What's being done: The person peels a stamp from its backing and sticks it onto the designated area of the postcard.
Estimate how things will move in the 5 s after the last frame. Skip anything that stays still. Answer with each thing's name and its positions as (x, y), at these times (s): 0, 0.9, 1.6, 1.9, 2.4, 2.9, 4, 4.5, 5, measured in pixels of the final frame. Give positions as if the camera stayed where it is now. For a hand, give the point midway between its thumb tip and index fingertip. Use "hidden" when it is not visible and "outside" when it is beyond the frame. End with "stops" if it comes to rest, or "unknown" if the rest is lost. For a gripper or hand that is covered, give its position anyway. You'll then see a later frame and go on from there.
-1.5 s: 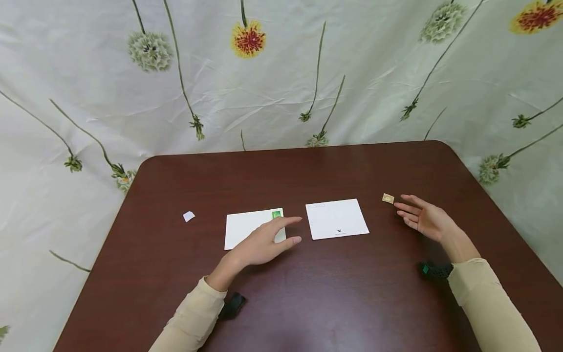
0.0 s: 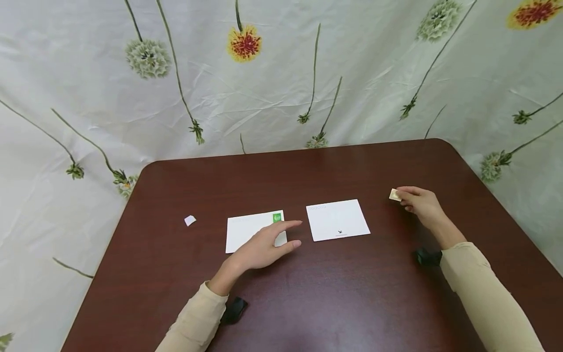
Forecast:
yellow postage stamp: (395, 195) (360, 212) (320, 197) (318, 196) (309, 198) (292, 195) (299, 193) stops
left hand: (290, 233) (321, 216) (306, 202) (306, 204) (295, 197) (283, 195) (286, 192) stops
right hand: (383, 191) (346, 202) (313, 193) (310, 185) (301, 190) (283, 198) (293, 192) stops

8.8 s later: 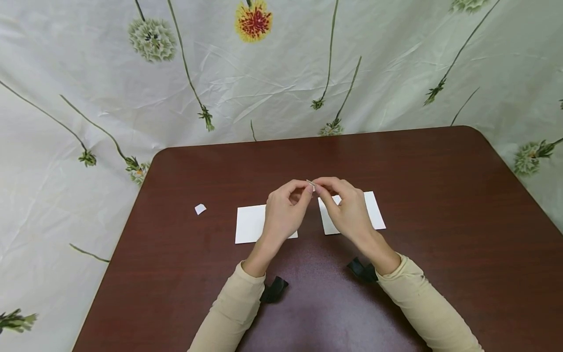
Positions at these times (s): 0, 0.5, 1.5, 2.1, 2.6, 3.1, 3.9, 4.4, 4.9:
yellow postage stamp: (312, 185) (313, 187) (317, 186) (320, 184) (322, 182) stops
small white stamp backing paper: (312, 187) (312, 188) (315, 187) (317, 189) (318, 191) (314, 187) (253, 168) (230, 175) (225, 186)
left hand: (301, 187) (300, 188) (301, 190) (303, 191) (303, 191) (300, 191) (244, 175) (222, 180) (214, 190)
right hand: (304, 186) (303, 187) (308, 181) (311, 178) (313, 177) stops

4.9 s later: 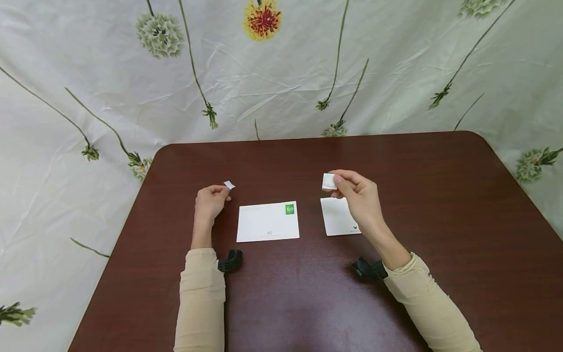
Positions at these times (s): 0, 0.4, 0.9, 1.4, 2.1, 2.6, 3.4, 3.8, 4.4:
yellow postage stamp: (329, 181) (329, 181) (329, 181) (329, 182) (324, 187) (318, 186) (317, 196) (318, 195) (327, 192)
left hand: (217, 188) (209, 185) (224, 164) (260, 176) (313, 198) (306, 187) (302, 191) (304, 193) (312, 194)
right hand: (322, 176) (321, 176) (321, 176) (321, 177) (314, 182) (310, 187) (308, 189) (309, 191) (316, 184)

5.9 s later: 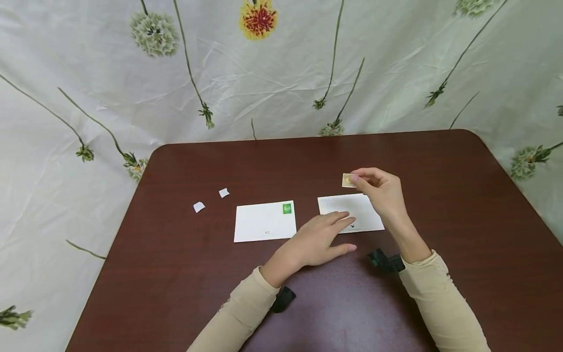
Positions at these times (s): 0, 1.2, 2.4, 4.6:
yellow postage stamp: (349, 180) (367, 197) stops
right hand: (339, 176) (355, 193) (354, 195) unknown

